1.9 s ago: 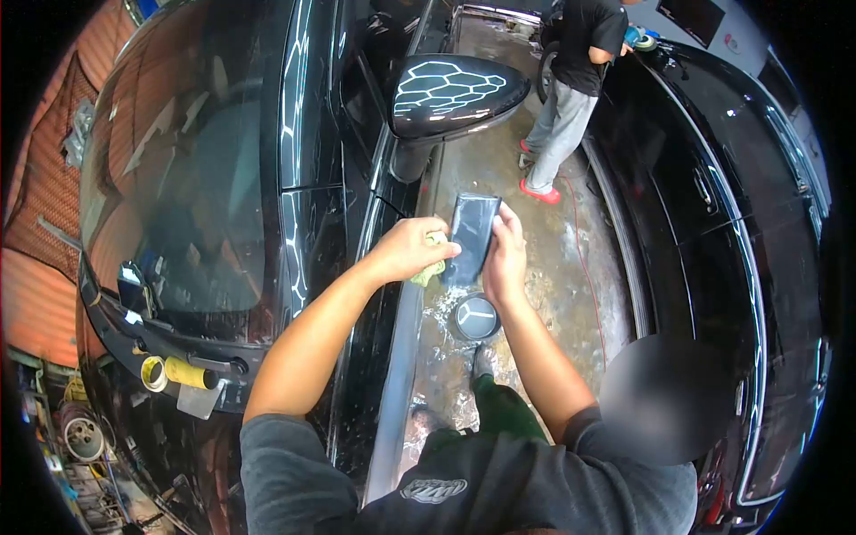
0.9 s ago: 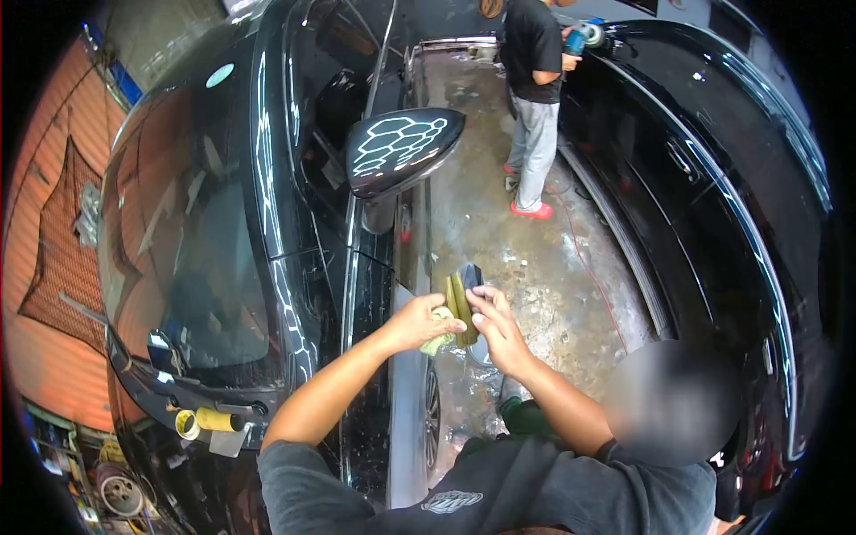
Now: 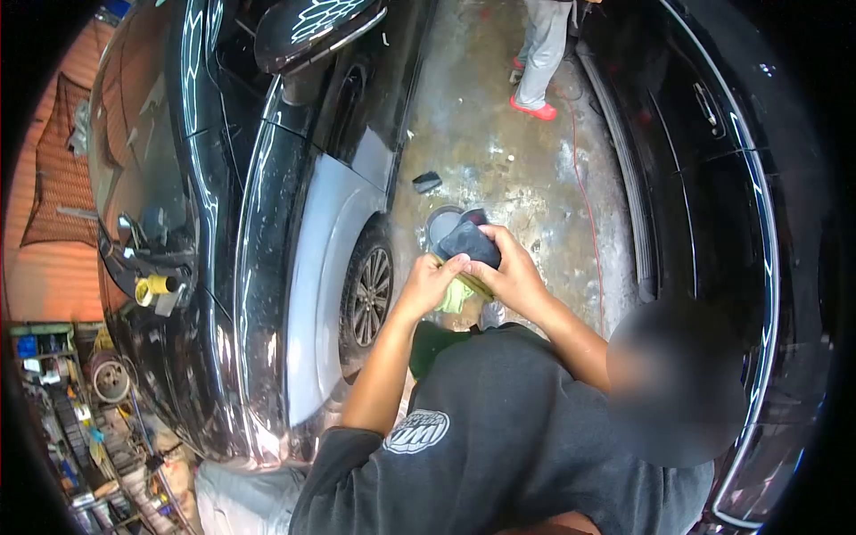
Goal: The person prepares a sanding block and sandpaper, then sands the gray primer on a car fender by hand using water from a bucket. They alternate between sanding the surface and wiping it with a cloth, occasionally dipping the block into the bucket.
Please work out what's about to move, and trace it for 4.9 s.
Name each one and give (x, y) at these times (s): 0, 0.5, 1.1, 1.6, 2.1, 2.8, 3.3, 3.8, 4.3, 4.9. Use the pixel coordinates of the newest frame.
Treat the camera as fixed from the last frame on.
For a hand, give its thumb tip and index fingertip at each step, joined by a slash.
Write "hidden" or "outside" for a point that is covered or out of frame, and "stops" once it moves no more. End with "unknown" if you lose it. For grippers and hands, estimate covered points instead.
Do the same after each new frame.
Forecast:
sanding block wrapped in dark sandpaper: (468, 246) (476, 253) (481, 254) (447, 258) (442, 263) (461, 268) (407, 274) (363, 266) (323, 182) (325, 173)
light green cloth: (456, 293) (467, 298) (466, 310) (449, 311) (454, 315) (462, 319) (416, 322) (343, 310) (269, 185) (273, 145)
left hand: (464, 259)/(461, 273) (466, 266)/(458, 282) (469, 279)/(468, 266) (451, 273)/(442, 263) (448, 280)/(437, 271) (456, 283)/(444, 265) (418, 286)/(405, 267) (354, 287)/(347, 261) (280, 206)/(280, 178) (281, 151)/(286, 148)
right hand: (470, 265)/(481, 229) (481, 257)/(490, 234) (482, 256)/(483, 229) (462, 273)/(457, 238) (461, 292)/(466, 275) (480, 278)/(488, 227) (423, 266)/(425, 262) (355, 270)/(363, 255) (322, 172)/(332, 172) (323, 159)/(335, 164)

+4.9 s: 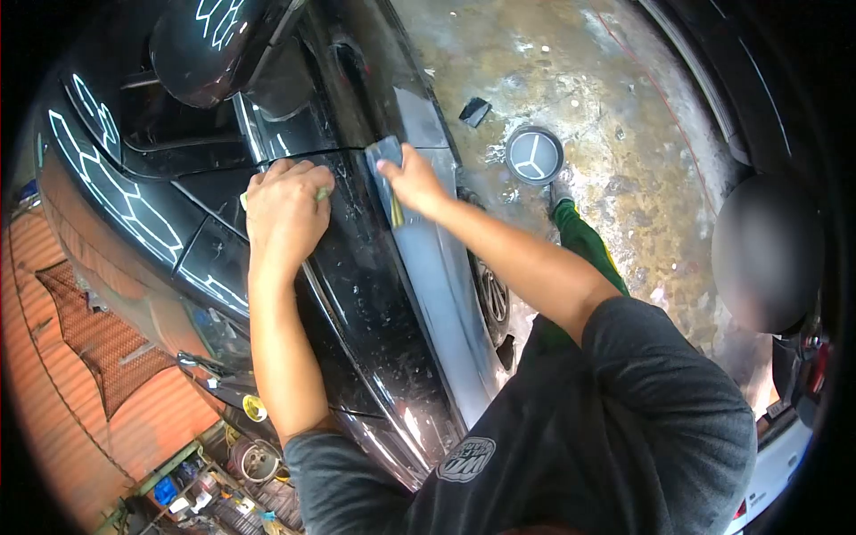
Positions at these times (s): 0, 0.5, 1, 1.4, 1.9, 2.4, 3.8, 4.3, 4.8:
sanding block wrapped in dark sandpaper: (389, 177) (393, 196) (395, 181) (399, 195) (410, 251) (410, 230) (396, 208) (401, 178) (410, 172)
right hand: (377, 161)/(393, 156) (380, 177)/(399, 173) (384, 168)/(402, 163) (386, 180)/(406, 176) (397, 231)/(413, 222) (398, 218)/(414, 209) (384, 192)/(401, 176) (386, 166)/(406, 152) (392, 156)/(411, 144)

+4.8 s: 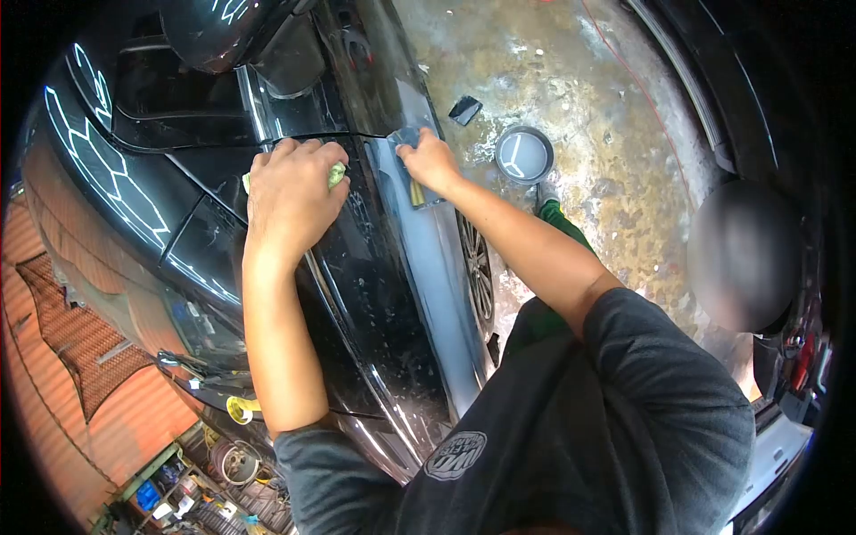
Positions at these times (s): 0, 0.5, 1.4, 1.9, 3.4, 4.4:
sanding block wrapped in dark sandpaper: (413, 163) (418, 159) (407, 161) (413, 161) (431, 252) (424, 268)
light green cloth: (314, 177) (316, 175) (319, 175) (317, 176) (333, 197) (394, 338)
left hand: (337, 179)/(336, 161) (337, 180)/(336, 161) (341, 178)/(338, 162) (340, 180)/(337, 162) (354, 204)/(345, 169) (408, 327)/(402, 326)
right hand: (397, 146)/(414, 135) (400, 143)/(418, 133) (394, 147)/(412, 140) (399, 147)/(415, 137) (420, 244)/(433, 232) (421, 264)/(433, 240)

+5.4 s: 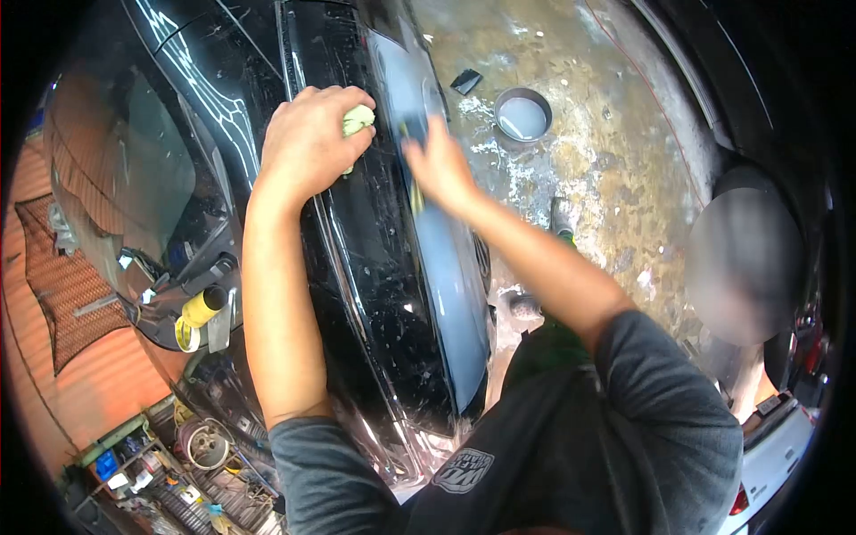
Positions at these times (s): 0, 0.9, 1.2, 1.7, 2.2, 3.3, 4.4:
sanding block wrapped in dark sandpaper: (416, 158) (432, 239) (402, 95) (424, 178) (435, 244) (449, 321) (449, 332)
left hand: (365, 129)/(364, 107) (365, 130)/(364, 108) (366, 131)/(364, 108) (365, 132)/(364, 108) (364, 133)/(362, 108) (364, 129)/(362, 107) (372, 144)/(365, 119)
right hand: (406, 143)/(426, 123) (424, 233)/(443, 202) (398, 83)/(411, 71) (420, 167)/(435, 149) (428, 233)/(446, 212) (443, 318)/(454, 289) (444, 329)/(456, 301)

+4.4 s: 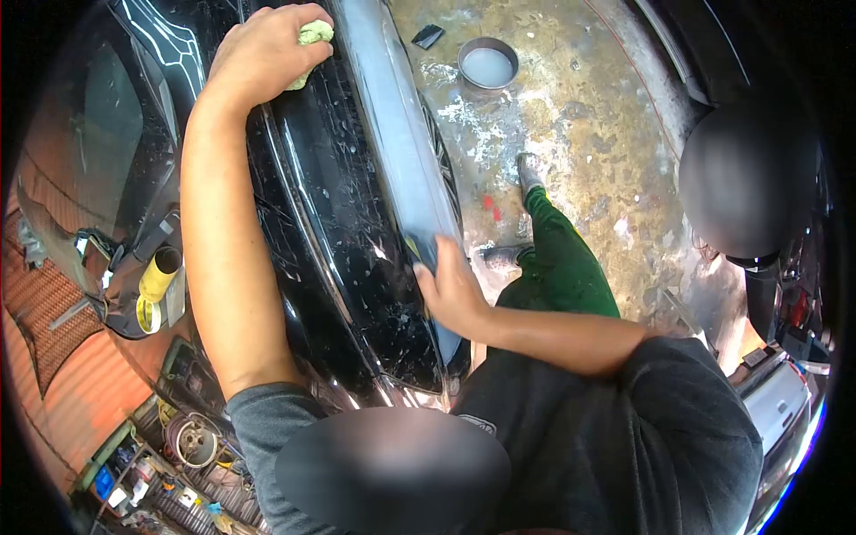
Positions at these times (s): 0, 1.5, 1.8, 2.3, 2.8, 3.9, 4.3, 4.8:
sanding block wrapped in dark sandpaper: (425, 265) (612, 85) (711, 140) (685, 119) (683, 218) (692, 164) (695, 230) (678, 308)
light green cloth: (309, 44) (397, 225) (414, 229) outside (500, 49) outside (443, 49) (489, 321)
left hand: (328, 46)/(321, 27) (437, 239)/(422, 208) (435, 224)/(420, 204) outside (497, 58)/(495, 59) outside (403, 105)/(393, 81) (468, 320)/(460, 297)
right hand: (419, 263)/(430, 229) (599, 73)/(601, 73) (707, 139)/(705, 130) (679, 112)/(678, 105) (678, 217)/(679, 215) (687, 159)/(685, 152) (691, 225)/(692, 220) (676, 303)/(681, 299)

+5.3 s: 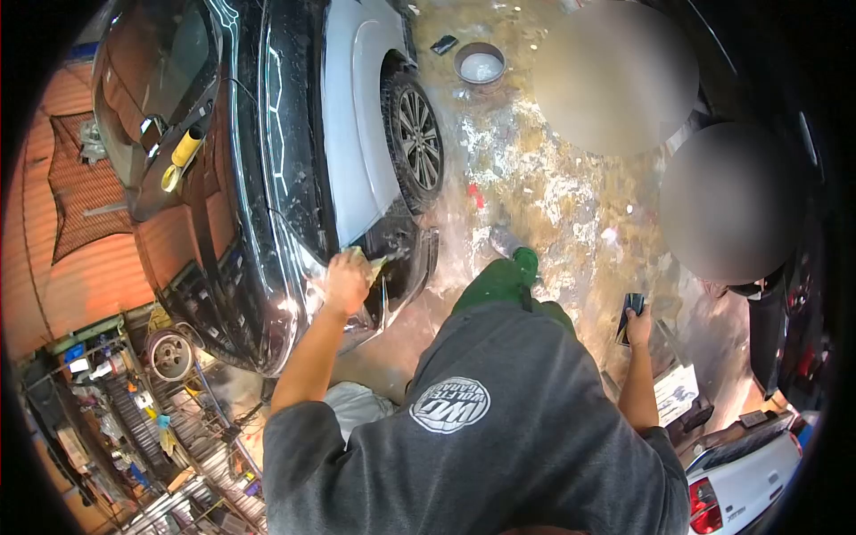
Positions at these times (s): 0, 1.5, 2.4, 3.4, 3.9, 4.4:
sanding block wrapped in dark sandpaper: (630, 314) (591, 340) (593, 375) (590, 382) (593, 392) (552, 367)
light green cloth: (358, 265) (221, 207) stops
left hand: (362, 275)/(366, 264) (580, 341)/(584, 326) (571, 350)/(600, 350) (589, 369)/(601, 364) (571, 403)/(608, 375) (542, 363)/(551, 338)
right hand: (629, 308)/(639, 305) (621, 353)/(619, 331) (616, 383)/(631, 368) (604, 389)/(616, 372) (605, 380)/(615, 363) (560, 372)/(584, 332)

